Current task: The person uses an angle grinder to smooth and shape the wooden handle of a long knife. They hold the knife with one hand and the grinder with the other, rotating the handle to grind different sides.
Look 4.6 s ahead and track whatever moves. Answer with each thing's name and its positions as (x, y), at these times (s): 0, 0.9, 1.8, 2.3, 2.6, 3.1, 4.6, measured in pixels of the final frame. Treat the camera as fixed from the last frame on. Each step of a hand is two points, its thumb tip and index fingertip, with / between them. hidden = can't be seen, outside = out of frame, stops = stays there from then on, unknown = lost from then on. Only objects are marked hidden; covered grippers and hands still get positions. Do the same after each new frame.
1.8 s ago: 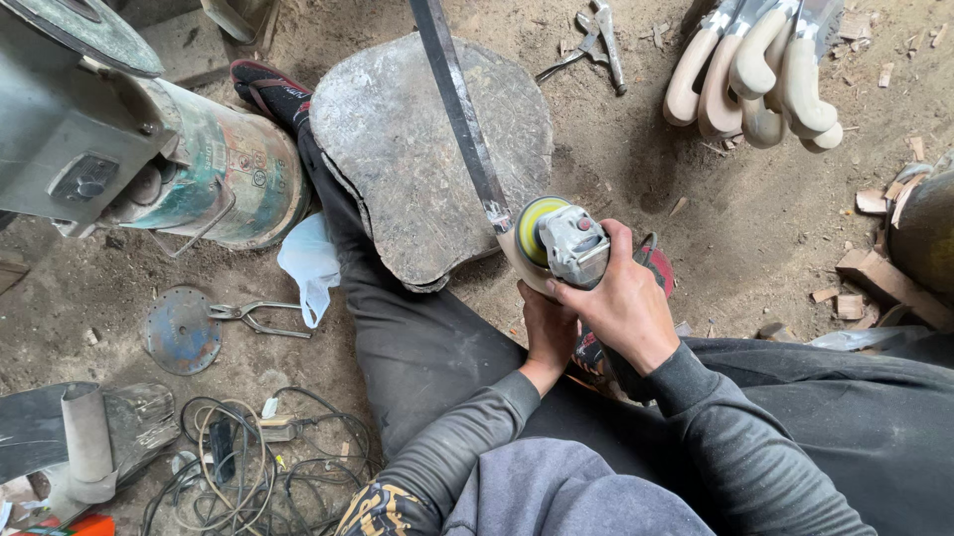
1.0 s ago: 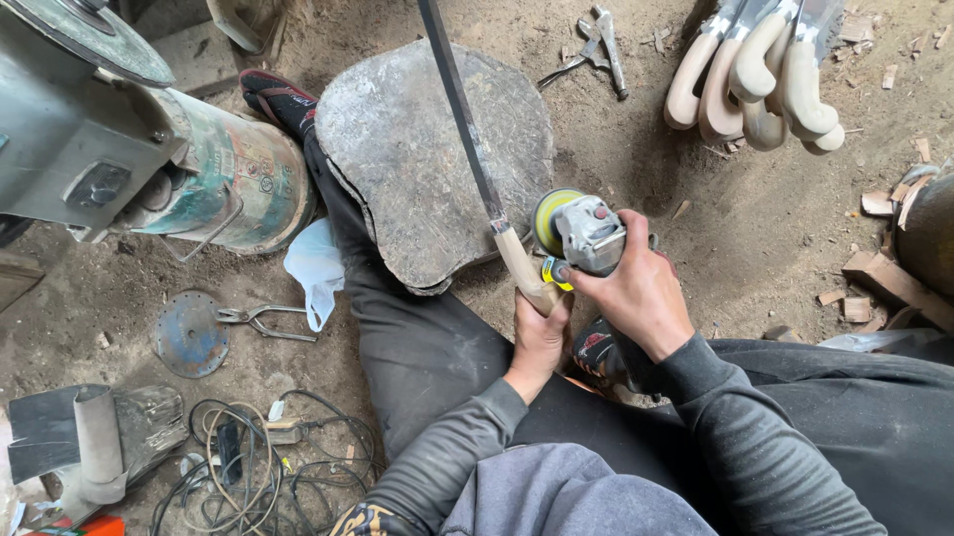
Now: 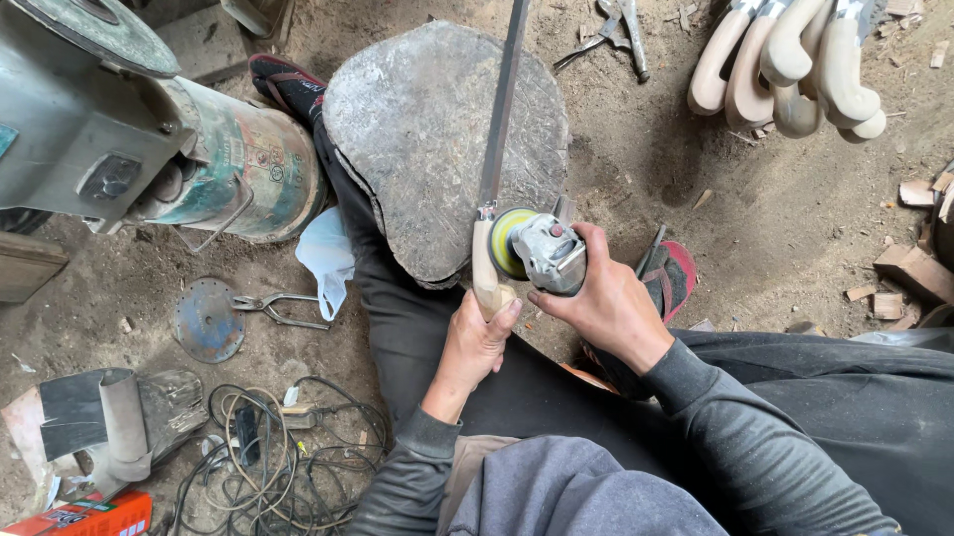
long knife with wooden handle: (502, 112) (507, 132) (511, 132) (509, 129) (508, 122) (543, 125) (555, 113)
angle grinder with yellow disc: (556, 262) (529, 285) (532, 273) (549, 251) (592, 239) (584, 257) (527, 280)
left hand: (520, 302)/(506, 300) (494, 328)/(475, 314) (502, 336)/(457, 321) (503, 330)/(454, 317) (436, 291)/(450, 271) (454, 273)/(474, 253) (431, 277)/(442, 253)
right hand: (535, 298)/(579, 224) (519, 322)/(546, 238) (524, 312)/(551, 226) (534, 290)/(574, 209) (559, 274)/(619, 201) (563, 294)/(611, 216) (517, 319)/(547, 237)

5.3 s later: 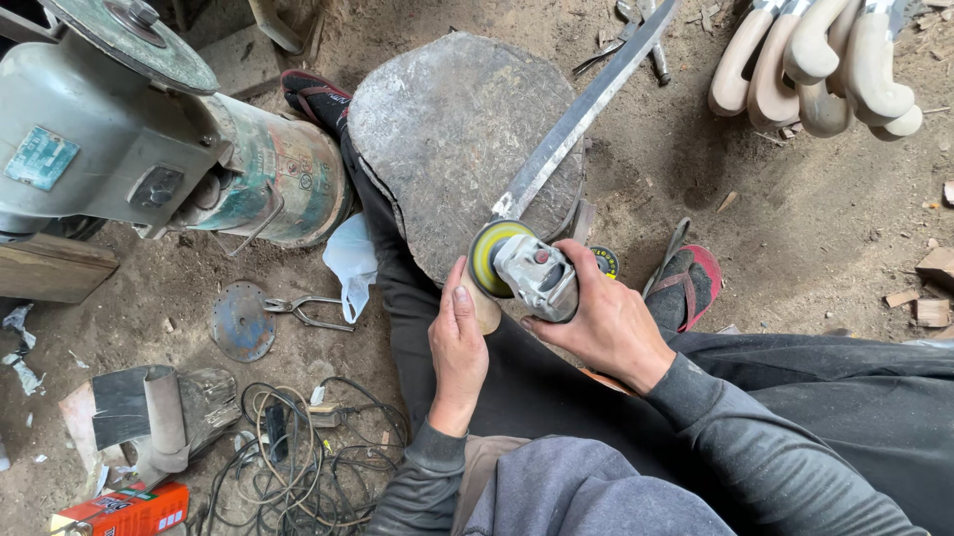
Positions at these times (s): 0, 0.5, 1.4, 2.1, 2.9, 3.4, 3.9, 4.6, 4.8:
long knife with wooden handle: (569, 130) (573, 121) (290, 142) (294, 183) (304, 178) (314, 197) (330, 210) (337, 228) (336, 229)
angle grinder with yellow disc: (543, 284) (644, 220) (695, 229) (648, 226) (587, 187) (589, 174) (576, 186) (591, 189) (568, 214)
left hand: (459, 288)/(461, 259) (529, 270)/(508, 264) (476, 189)/(476, 194) (182, 142)/(232, 132) (197, 140)/(250, 152) (196, 169)/(252, 174) (201, 186)/(251, 187) (248, 215)/(283, 213) (241, 217)/(278, 215)
right hand: (532, 324)/(561, 245) (605, 251)/(676, 182) (647, 258)/(730, 192) (608, 258)/(685, 184) (573, 229)/(610, 145) (570, 212)/(617, 131) (562, 229)/(600, 138) (571, 230)/(616, 146) (558, 255)/(591, 166)

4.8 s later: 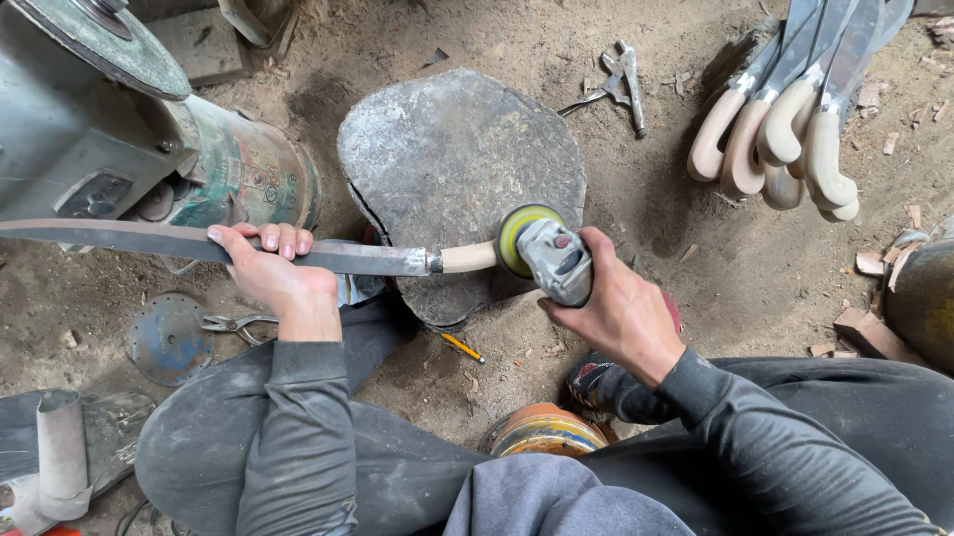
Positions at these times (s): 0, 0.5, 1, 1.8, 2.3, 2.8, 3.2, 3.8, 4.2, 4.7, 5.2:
long knife with wooden handle: (310, 253) (317, 276) (320, 277) (326, 283) (328, 284) (330, 285) (330, 283) (333, 282) (324, 266) (321, 238) (329, 226)
angle grinder with yellow disc: (560, 270) (533, 289) (594, 244) (552, 279) (579, 251) (544, 282) (573, 238) (543, 277) (564, 249) (571, 227) (570, 240)
left hand: (203, 233)/(247, 234) (200, 266)/(248, 263) (197, 267)/(246, 264) (199, 270)/(247, 270) (191, 273)/(245, 270) (194, 272)/(248, 270) (192, 265)/(246, 267) (190, 268)/(248, 269) (185, 243)/(241, 249) (182, 196)/(240, 209) (186, 174)/(248, 194)
right hand: (547, 308)/(586, 227) (521, 330)/(558, 248) (569, 278)/(623, 207) (533, 319)/(575, 238) (556, 287)/(607, 212) (526, 321)/(569, 239) (552, 273)/(599, 200) (523, 317)/(567, 234) (546, 288)/(591, 210) (552, 263)/(597, 185) (554, 279)/(595, 200)

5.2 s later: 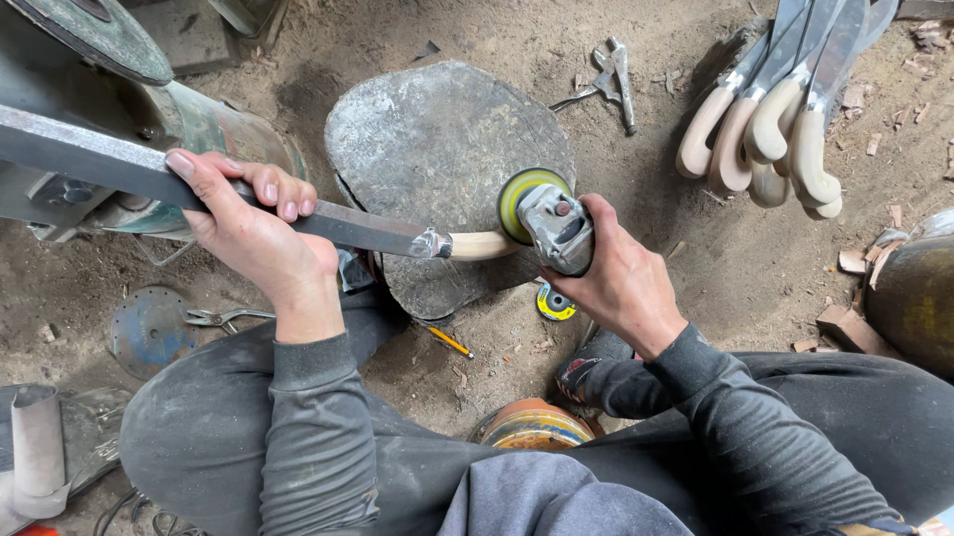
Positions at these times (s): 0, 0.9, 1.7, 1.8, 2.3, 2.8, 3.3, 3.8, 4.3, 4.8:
long knife with wooden handle: (316, 219) (341, 176) (340, 178) (340, 179) (324, 195) (317, 223) (342, 237) (363, 259) (395, 284) (469, 275)
angle grinder with yellow disc: (560, 237) (556, 219) (567, 236) (567, 236) (579, 214) (587, 222) (632, 221) (643, 248) (608, 256) (626, 248)
left hand: (166, 163)/(232, 185) (205, 74)/(271, 115) (205, 80)/(272, 121) (203, 81)/(270, 121) (178, 114)/(238, 143) (161, 168)/(222, 188) (245, 243)/(294, 230) (179, 312)/(284, 298) (231, 345)/(317, 336) (370, 316)/(402, 314)
right hand: (544, 277)/(586, 197) (542, 256)/(581, 182) (541, 270)/(592, 195) (541, 272)/(590, 196) (551, 249)/(605, 179) (555, 250)/(613, 187) (595, 250)/(667, 191) (608, 270)/(671, 222) (583, 289)/(645, 230) (594, 277)/(658, 217)

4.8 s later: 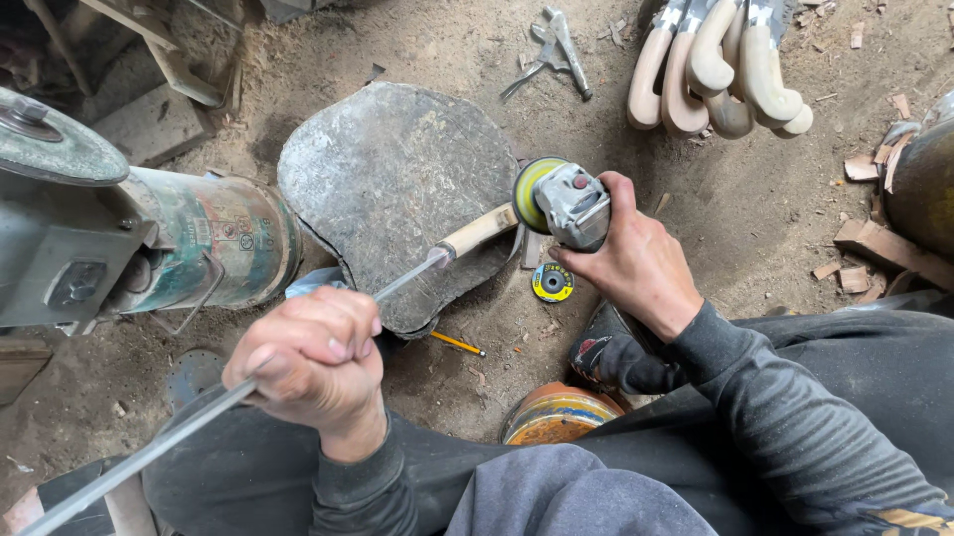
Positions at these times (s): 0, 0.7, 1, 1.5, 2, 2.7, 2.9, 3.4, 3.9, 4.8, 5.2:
long knife with wooden handle: (373, 299) (483, 172) (554, 187) (523, 166) (443, 173) (342, 262) (391, 262) (324, 294) (305, 296) (302, 296) (319, 257)
angle grinder with yellow disc: (578, 216) (566, 214) (569, 215) (573, 216) (569, 203) (582, 211) (566, 223) (585, 221) (570, 229) (566, 224) (601, 199)
left hand: (259, 367)/(328, 348) (574, 160)/(567, 148) (656, 161)/(634, 172) (614, 149)/(609, 135) (549, 165)/(542, 148) (382, 230)/(390, 216) (298, 277)/(353, 295) (129, 348)/(237, 344) (140, 342)/(228, 336) (150, 343)/(235, 336) (199, 271)/(257, 269)
right hand: (553, 253)/(603, 175) (555, 255)/(596, 174) (554, 237)/(577, 213) (553, 244)/(600, 166) (557, 245)/(599, 168) (561, 247)/(611, 173) (550, 265)/(594, 183) (557, 250)/(602, 189) (545, 263)/(594, 194) (545, 263)/(595, 191) (573, 231)/(633, 169)

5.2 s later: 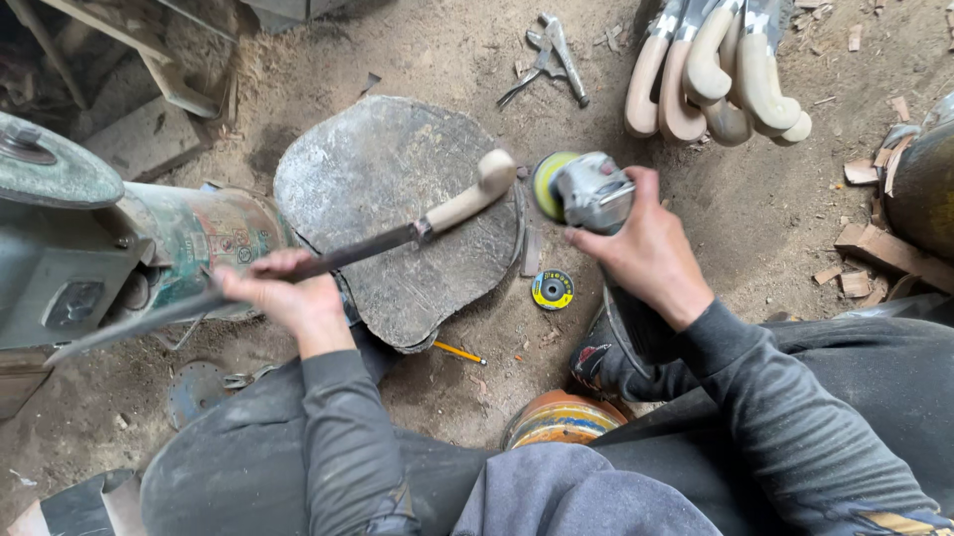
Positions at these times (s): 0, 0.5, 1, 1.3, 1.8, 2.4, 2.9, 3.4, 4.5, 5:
long knife with wooden handle: (320, 264) (353, 250) (370, 260) (380, 265) stops
angle grinder with yellow disc: (599, 204) (626, 199) (626, 208) (626, 218) (610, 226) (592, 242) (585, 248) (583, 252) (600, 242) (602, 236)
left hand: (203, 280)/(260, 277) (374, 214)/(349, 226) (490, 237)/(471, 208) (500, 235)/(487, 193) (507, 235)/(494, 225) (502, 229)/(496, 223) (507, 225)/(497, 224) stops
right hand: (570, 236)/(630, 173) (592, 231)/(661, 165) (593, 239)/(658, 176) (591, 247)/(656, 184) (581, 253)/(629, 197) (568, 278)/(623, 204) (566, 290)/(618, 207) (561, 295)/(616, 205) (576, 279)/(619, 209) (578, 261)/(609, 209)

